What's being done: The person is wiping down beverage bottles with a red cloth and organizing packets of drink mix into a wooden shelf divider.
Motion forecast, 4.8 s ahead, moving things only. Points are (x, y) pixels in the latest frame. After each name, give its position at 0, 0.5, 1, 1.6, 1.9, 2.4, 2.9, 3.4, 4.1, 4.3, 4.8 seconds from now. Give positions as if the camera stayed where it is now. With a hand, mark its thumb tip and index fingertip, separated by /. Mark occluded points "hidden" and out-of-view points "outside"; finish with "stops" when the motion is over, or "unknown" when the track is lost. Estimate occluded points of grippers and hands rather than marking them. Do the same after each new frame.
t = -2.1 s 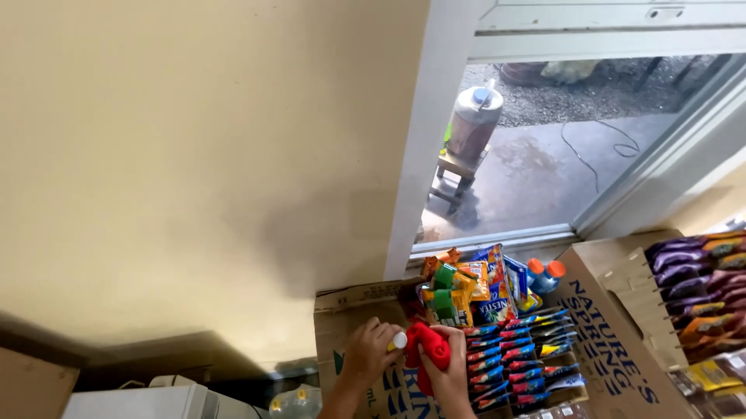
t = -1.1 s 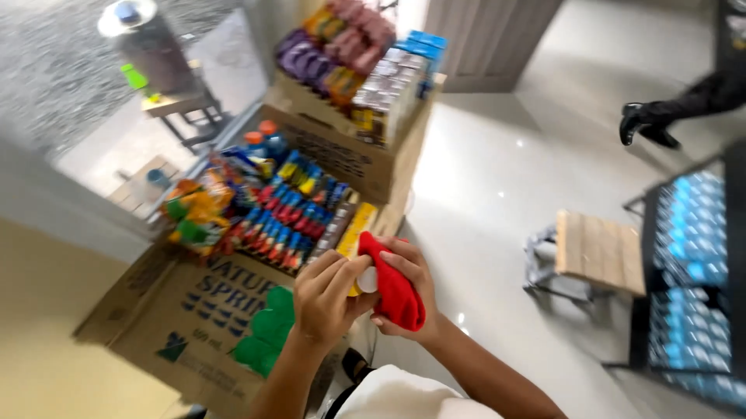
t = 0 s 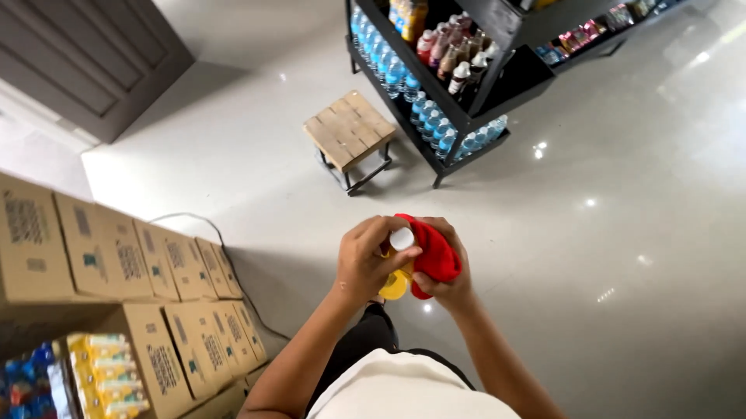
red cloth: (432, 254) (444, 166) (584, 149) outside outside outside outside outside outside outside outside
yellow juice bottle with white cap: (402, 250) (425, 176) (559, 138) (673, 112) (679, 68) outside outside outside outside outside outside
yellow juice bottle with white cap: (392, 283) (406, 185) (512, 154) (641, 141) (625, 110) (671, 7) (702, 5) (680, 34) outside outside outside
left hand: (420, 245)/(406, 224) (428, 139)/(425, 135) (555, 131)/(547, 102) (695, 122)/(668, 116) (661, 84)/(648, 82) outside outside outside/(676, 0) outside outside outside
right hand: (406, 275)/(418, 224) (414, 184)/(425, 139) (549, 138)/(577, 122) outside outside outside outside outside outside outside outside

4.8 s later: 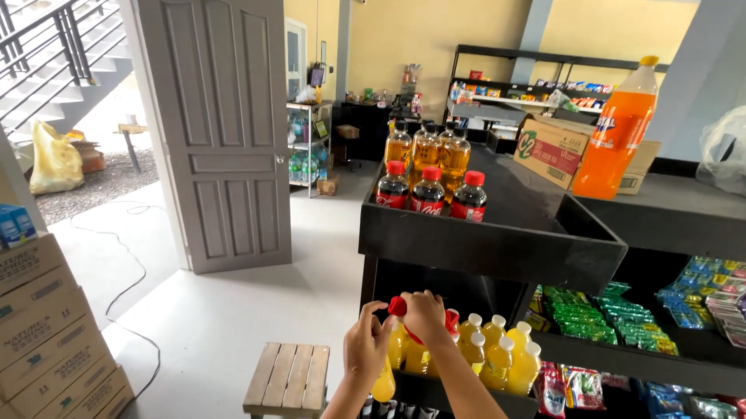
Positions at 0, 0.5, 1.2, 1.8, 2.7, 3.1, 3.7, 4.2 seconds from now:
red cloth: (403, 312) (425, 305) outside outside (181, 405) (241, 349) (262, 271) (284, 254)
yellow juice bottle with white cap: (382, 379) (388, 389) outside outside (187, 389) (218, 388) (249, 287) (295, 253)
left hand: (396, 320)/(384, 305) (387, 327)/(391, 330) (399, 356)/(405, 363) outside (183, 398)/(211, 397) (220, 372)/(240, 368) (249, 277)/(254, 283) (288, 244)/(303, 259)
right hand: (402, 314)/(405, 305) (414, 312)/(422, 290) outside/(399, 397) outside outside/(186, 374) (222, 339)/(240, 334) (248, 273)/(260, 258) (272, 250)/(291, 249)

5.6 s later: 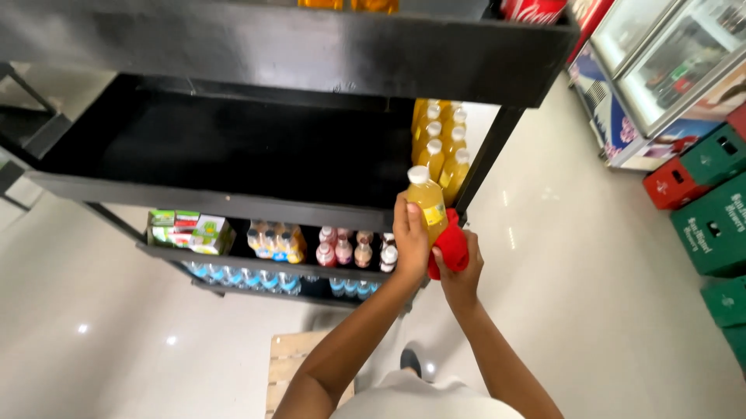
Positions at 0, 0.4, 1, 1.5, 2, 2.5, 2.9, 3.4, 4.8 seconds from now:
red cloth: (450, 247) (448, 223) (441, 210) (436, 224) (444, 292) outside outside outside outside
yellow juice bottle with white cap: (425, 206) (432, 172) (443, 177) (432, 187) (432, 187) (432, 187) hidden hidden hidden
left hand: (411, 198)/(412, 187) (434, 176)/(422, 157) (436, 177)/(437, 172) (419, 203)/(415, 181) (418, 285)/(423, 273) outside outside outside outside
right hand: (430, 244)/(451, 231) (436, 224)/(453, 200) (429, 212)/(449, 190) (424, 225)/(435, 196) (453, 279)/(456, 273) outside outside outside unknown

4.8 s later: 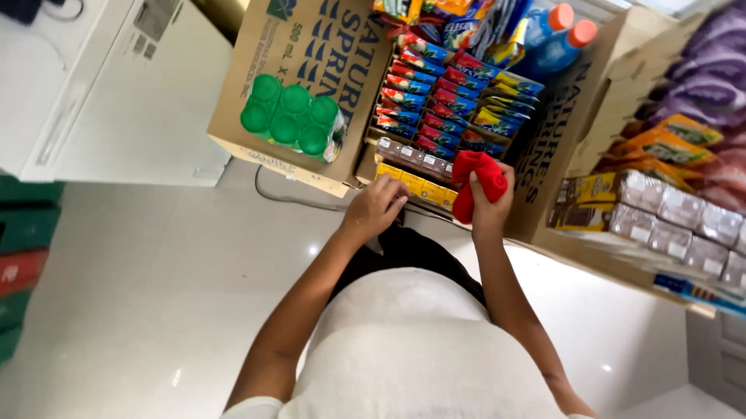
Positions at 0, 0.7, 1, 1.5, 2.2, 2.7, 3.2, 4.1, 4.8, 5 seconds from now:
red cloth: (477, 180) (459, 127) (350, 130) (330, 100) outside (392, 98) (517, 152) (507, 139) (444, 108) (442, 109)
green shrink-wrapped six-pack: (291, 116) (296, 117) (298, 128) (301, 118) (328, 2) outside stops
left hand: (404, 203)/(404, 196) (326, 151)/(309, 116) (271, 148)/(246, 62) (275, 122)/(277, 56) (308, 38)/outside (356, 118)/(354, 105) (387, 108)/(373, 95) (425, 95)/(402, 43) (432, 87)/(413, 51) (427, 64)/(419, 52)
right hand: (470, 173)/(486, 166) (452, 116)/(470, 110) (343, 129)/(348, 102) (316, 81)/(334, 80) outside (389, 89)/(402, 85) (510, 146)/(545, 126) (500, 137)/(525, 112) (439, 105)/(450, 86) (439, 106)/(449, 90)

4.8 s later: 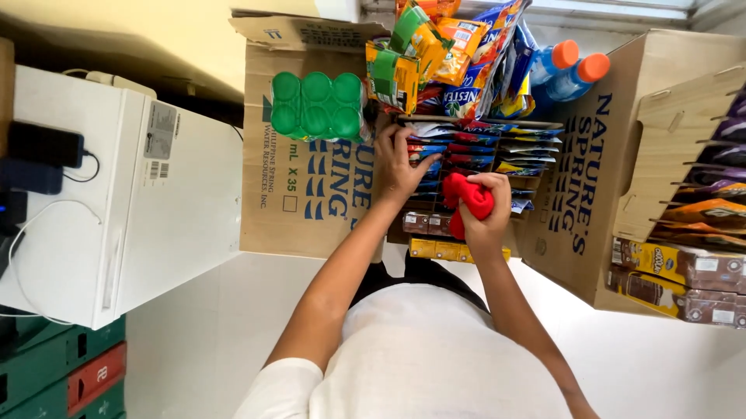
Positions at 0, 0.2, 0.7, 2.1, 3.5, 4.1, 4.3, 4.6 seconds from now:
red cloth: (467, 200) (466, 201) (473, 208) (422, 190) (347, 211) (352, 239) (347, 222) (354, 223)
bunch of blue Nestea apple packets: (427, 157) (427, 156) (431, 155) (348, 180) (329, 195) (333, 187) (334, 179) (330, 180)
left hand: (443, 158)/(415, 131) (434, 144)/(423, 134) (426, 134)/(423, 139) (339, 157)/(310, 149) (339, 238)/(307, 196) (345, 231)/(307, 196) (346, 212)/(309, 177) (341, 216)/(301, 176)
right hand: (461, 195)/(468, 181) (461, 195)/(467, 183) (467, 204)/(477, 192) (421, 192)/(411, 169) (337, 212)/(334, 187) (338, 234)/(348, 216) (336, 216)/(345, 199) (341, 214)/(349, 197)

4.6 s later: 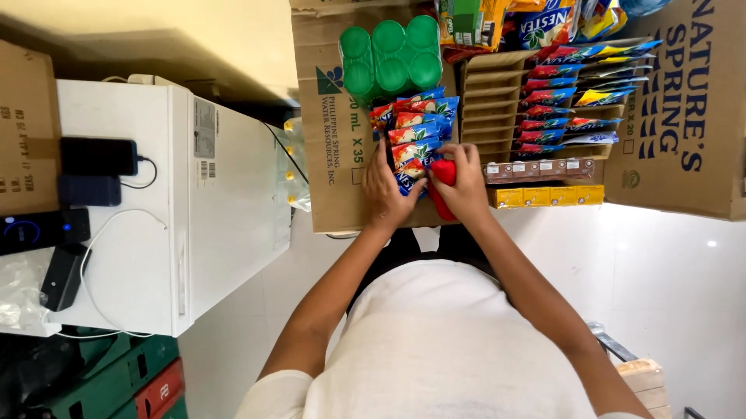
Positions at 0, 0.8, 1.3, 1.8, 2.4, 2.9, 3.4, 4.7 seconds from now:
red cloth: (443, 183) (529, 185) (573, 172) (574, 176) (582, 175) stops
bunch of red and blue Nestea packets: (547, 105) (547, 105) (547, 105) (541, 95) (556, 88) (552, 100) (563, 94) (458, 140)
left hand: (427, 178)/(382, 140) (474, 183)/(471, 171) (550, 142)/(554, 129) (549, 139)/(554, 118) (555, 122)/(556, 128) (572, 113)/(562, 120) (549, 113)/(544, 119) (410, 171)/(416, 172)
right hand: (429, 175)/(439, 154) (530, 176)/(539, 160) (561, 169)/(578, 161) (586, 158)/(587, 158) (602, 93)/(602, 70) (558, 103)/(562, 81) (587, 79)/(602, 44) (507, 111)/(495, 115)

